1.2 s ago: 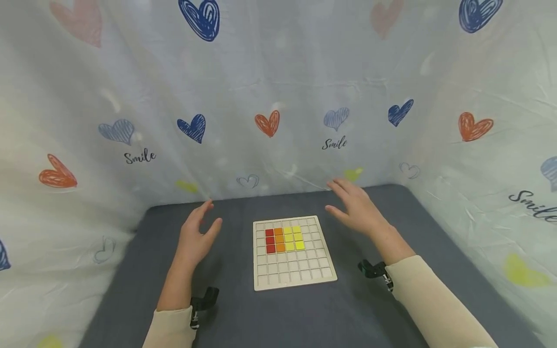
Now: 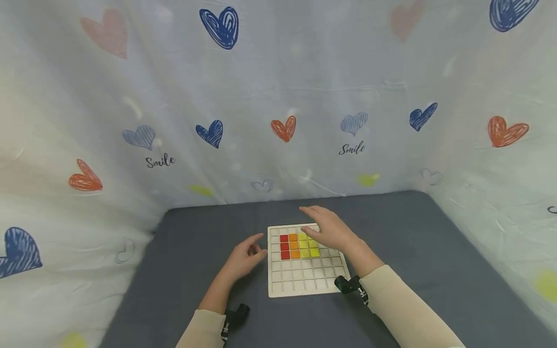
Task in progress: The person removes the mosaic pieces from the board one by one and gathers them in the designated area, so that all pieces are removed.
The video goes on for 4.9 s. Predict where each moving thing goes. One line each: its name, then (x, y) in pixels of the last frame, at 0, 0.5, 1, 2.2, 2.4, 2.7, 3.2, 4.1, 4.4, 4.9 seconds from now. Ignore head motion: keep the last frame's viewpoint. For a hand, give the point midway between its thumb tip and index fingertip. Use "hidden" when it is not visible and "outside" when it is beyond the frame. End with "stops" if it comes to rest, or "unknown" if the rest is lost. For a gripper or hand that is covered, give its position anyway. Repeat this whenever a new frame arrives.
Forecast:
red square tile: (284, 238) (284, 238) (282, 238) (291, 228) (296, 225) (307, 219) (324, 215) (344, 226) (344, 230) (342, 232)
left hand: (262, 243) (268, 251) stops
right hand: (298, 219) (283, 235) (282, 237) (292, 229) (297, 226) (308, 221) (326, 216) (347, 227) (346, 230) (344, 232)

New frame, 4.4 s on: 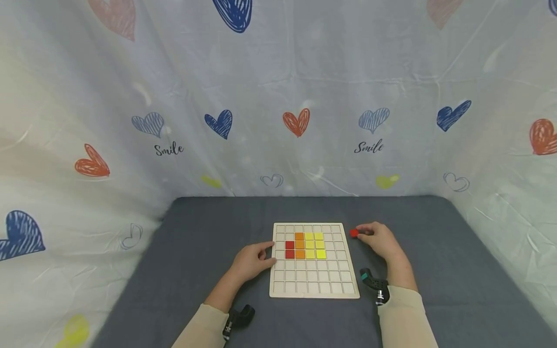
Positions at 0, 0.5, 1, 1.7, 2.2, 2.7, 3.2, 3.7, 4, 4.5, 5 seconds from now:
orange square tile: (299, 236) (299, 236) (299, 236) (299, 236) (299, 236) (299, 236) (299, 235) (297, 234) (298, 228) (310, 214) (336, 206)
right hand: (357, 233) (355, 235) (352, 223) (324, 213) (301, 226) (298, 235) (298, 235) (298, 233) (299, 227) (312, 215) (339, 207)

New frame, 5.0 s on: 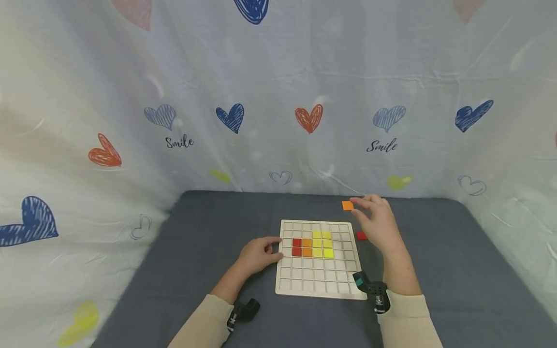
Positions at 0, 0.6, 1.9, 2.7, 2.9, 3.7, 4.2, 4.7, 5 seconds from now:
orange square tile: (347, 205) (377, 206) (372, 236) stops
right hand: (350, 206) (381, 207) (377, 236) (372, 223) (366, 219) (328, 222) (316, 232) stops

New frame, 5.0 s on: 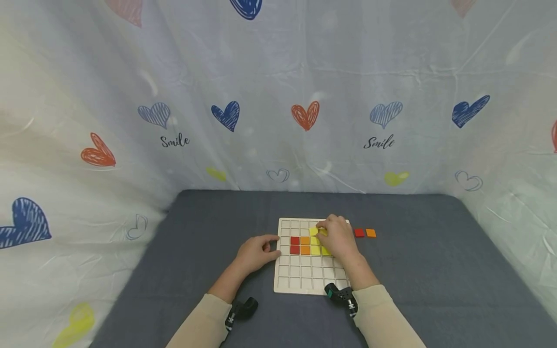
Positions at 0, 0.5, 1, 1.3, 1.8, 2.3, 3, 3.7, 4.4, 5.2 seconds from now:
yellow square tile: (314, 232) (322, 219) (339, 206) (354, 203) (378, 203) (387, 212) (387, 230) stops
right hand: (314, 231) (323, 220) (342, 208) (358, 204) (382, 204) (392, 214) (390, 231) (389, 229) (377, 210) (340, 215)

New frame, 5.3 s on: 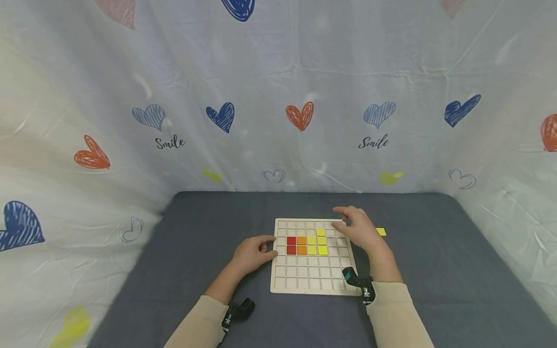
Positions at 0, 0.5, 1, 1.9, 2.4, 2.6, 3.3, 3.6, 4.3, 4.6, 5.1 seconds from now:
yellow square tile: (320, 232) (320, 232) (320, 231) (323, 223) (335, 214) (341, 211) (368, 210) (382, 215) (393, 230) stops
right hand: (331, 217) (322, 230) (321, 231) (325, 223) (338, 214) (344, 212) (372, 210) (386, 215) (398, 230) (399, 230) (397, 221)

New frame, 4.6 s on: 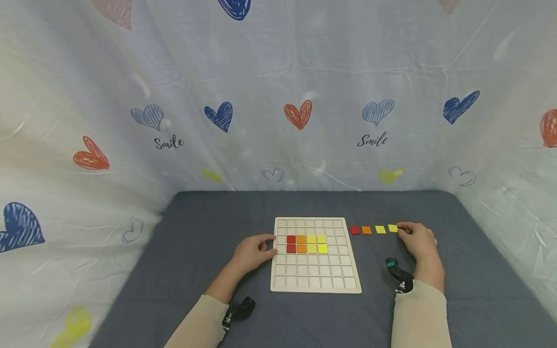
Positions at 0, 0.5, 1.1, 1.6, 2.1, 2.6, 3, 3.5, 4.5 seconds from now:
red square tile: (291, 240) (291, 240) (291, 240) (291, 240) (291, 240) (291, 240) (291, 239) (289, 237) (322, 206)
right hand: (399, 228) (397, 219) (371, 203) (333, 205) (301, 222) (290, 240) (290, 239) (289, 237) (323, 209)

